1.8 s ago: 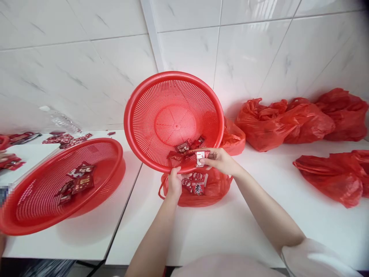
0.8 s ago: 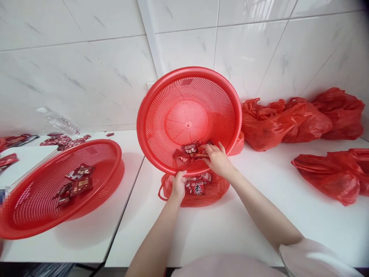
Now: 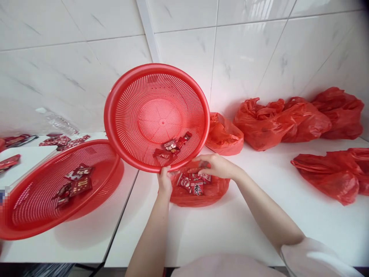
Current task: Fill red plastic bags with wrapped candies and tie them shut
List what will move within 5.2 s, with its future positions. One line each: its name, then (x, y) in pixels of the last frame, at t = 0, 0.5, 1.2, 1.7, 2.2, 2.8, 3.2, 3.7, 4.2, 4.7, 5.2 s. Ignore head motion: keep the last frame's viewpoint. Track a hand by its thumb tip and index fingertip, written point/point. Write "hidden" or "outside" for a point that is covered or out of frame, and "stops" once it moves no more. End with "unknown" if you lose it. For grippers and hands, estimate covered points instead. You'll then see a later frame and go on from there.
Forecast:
red plastic colander basket: (157, 118) (188, 119) (181, 121) (157, 118) (177, 119) (201, 121) (188, 117) (160, 118) (184, 119) (164, 118) (203, 123)
red candy packet with gold emblem: (162, 155) (184, 157) (204, 166) (203, 172) (202, 176) hidden hidden hidden hidden hidden hidden
left hand: (169, 165)/(170, 162) (190, 171)/(190, 166) (186, 168)/(187, 164) (174, 164)/(172, 157) unknown
right hand: (200, 171)/(192, 161) (193, 165)/(190, 154) (197, 152)/(193, 159) (196, 161)/(196, 157) (202, 153)/(199, 155) (196, 162)/(192, 154) (199, 155)/(200, 153) (197, 164)/(202, 170) (192, 174)/(187, 167) (194, 172)/(194, 177) (191, 171)/(188, 156)

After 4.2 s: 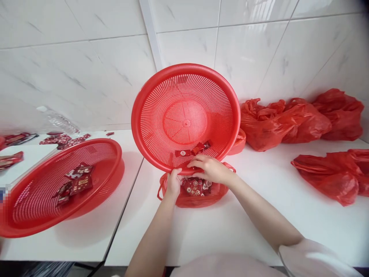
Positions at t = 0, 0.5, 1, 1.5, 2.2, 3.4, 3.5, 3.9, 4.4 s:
red plastic colander basket: (186, 119) (166, 118) (203, 123) (176, 118) (198, 116) (178, 118) (182, 119) (178, 120) (164, 122)
red candy packet with round logo: (183, 153) (183, 153) (193, 156) (197, 164) hidden hidden hidden hidden hidden
small dark red candy packet: (206, 145) (206, 145) (206, 145) (206, 145) hidden (196, 156) (198, 158) (201, 161) hidden
left hand: (183, 168)/(185, 163) (175, 165)/(180, 163) (193, 172)/(194, 163) (181, 166)/(185, 163) (190, 171)/(190, 168) (183, 167)/(183, 165) (184, 168)/(185, 165) (183, 167)/(184, 164) (174, 163)/(177, 161)
right hand: (193, 174)/(187, 167) (195, 171)/(195, 177) (192, 171)/(188, 156) (198, 159)/(192, 159) (198, 159)/(200, 148) (204, 160)/(195, 153) (200, 164)/(195, 153) (203, 158)/(196, 159) (202, 158)/(201, 160)

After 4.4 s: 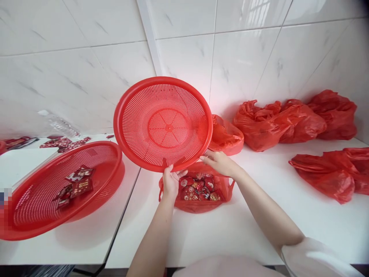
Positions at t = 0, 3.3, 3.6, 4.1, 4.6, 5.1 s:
red plastic colander basket: (163, 124) (60, 196) stops
red plastic bag of candies: (198, 189) (198, 189) (198, 189) (200, 193) (206, 189) (207, 205)
right hand: (201, 158)/(200, 161) (105, 201)/(108, 202) (167, 193)/(163, 192) (235, 182)/(230, 180) (253, 129)/(248, 123) (208, 166)/(193, 163)

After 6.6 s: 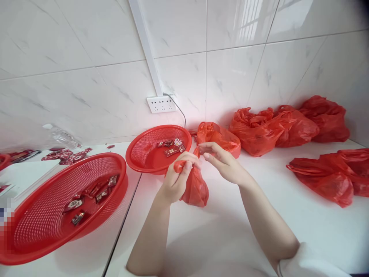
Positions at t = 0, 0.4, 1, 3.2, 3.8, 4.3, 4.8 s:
red plastic bag of candies: (193, 185) (210, 195) (200, 178) hidden outside stops
empty red plastic bag: (219, 138) (219, 138) (219, 138) (219, 138) (221, 138) (204, 148) (184, 159)
crumpled red plastic bag: hidden hidden hidden hidden hidden (238, 151) (222, 141)
left hand: (190, 162)/(200, 171) (193, 162)/(196, 178) (169, 152)/(166, 173) (186, 171)/(184, 173) (183, 171)/(182, 173) (207, 162)/(203, 149) (175, 149)/(174, 148)
right hand: (205, 157)/(198, 150) (204, 154)/(201, 148) (233, 135)/(224, 137) unknown

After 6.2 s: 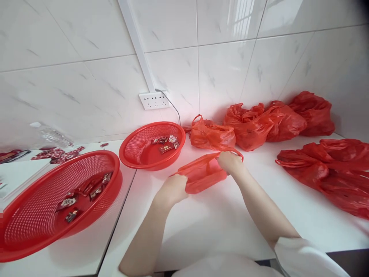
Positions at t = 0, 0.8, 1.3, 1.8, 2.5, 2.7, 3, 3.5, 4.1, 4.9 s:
red plastic colander basket: (152, 145) (152, 145) (152, 145) (152, 145) (151, 147) (153, 144) (158, 131) (172, 126) (174, 128) (183, 129)
empty red plastic bag: (205, 172) (197, 193) (194, 182) (193, 182) (191, 184) stops
red candy packet with cartoon face: hidden hidden hidden hidden hidden hidden hidden hidden (192, 153) (190, 185)
left hand: (189, 194)/(187, 195) (185, 210)/(187, 191) (189, 194)/(192, 181) (169, 167)/(175, 168) (158, 168)/(160, 162) (160, 170)/(160, 167) (166, 169)/(168, 164) (180, 174)/(180, 166) (182, 175)/(181, 164) (187, 176)/(187, 169)
right hand: (219, 159)/(222, 162) (221, 187)/(211, 181) (200, 193)/(186, 182) (201, 189)/(192, 173) (187, 166)/(187, 172) (191, 163)/(188, 163) (201, 152)/(198, 144) (200, 155)/(192, 152) (196, 152)/(195, 155) (194, 162)/(191, 153)

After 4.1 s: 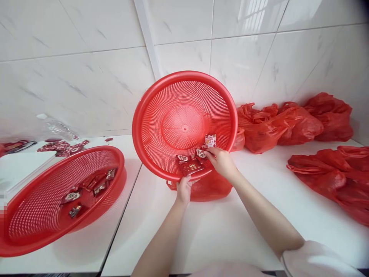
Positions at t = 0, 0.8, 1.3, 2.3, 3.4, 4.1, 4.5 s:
red plastic colander basket: (184, 126) (194, 127) (191, 127) (184, 126) (172, 124) stops
red candy packet with cartoon face: (201, 153) (198, 186) stops
red and white candy packet: hidden hidden hidden (206, 161) (204, 168) (204, 168) (202, 171)
left hand: (190, 175)/(188, 163) (194, 176)/(194, 169) unknown
right hand: (205, 152)/(204, 155) (202, 162)/(198, 152) (207, 154)/(205, 150) (208, 170)/(199, 157) (204, 172)/(208, 176) (205, 174)/(204, 176) (201, 170)/(206, 176)

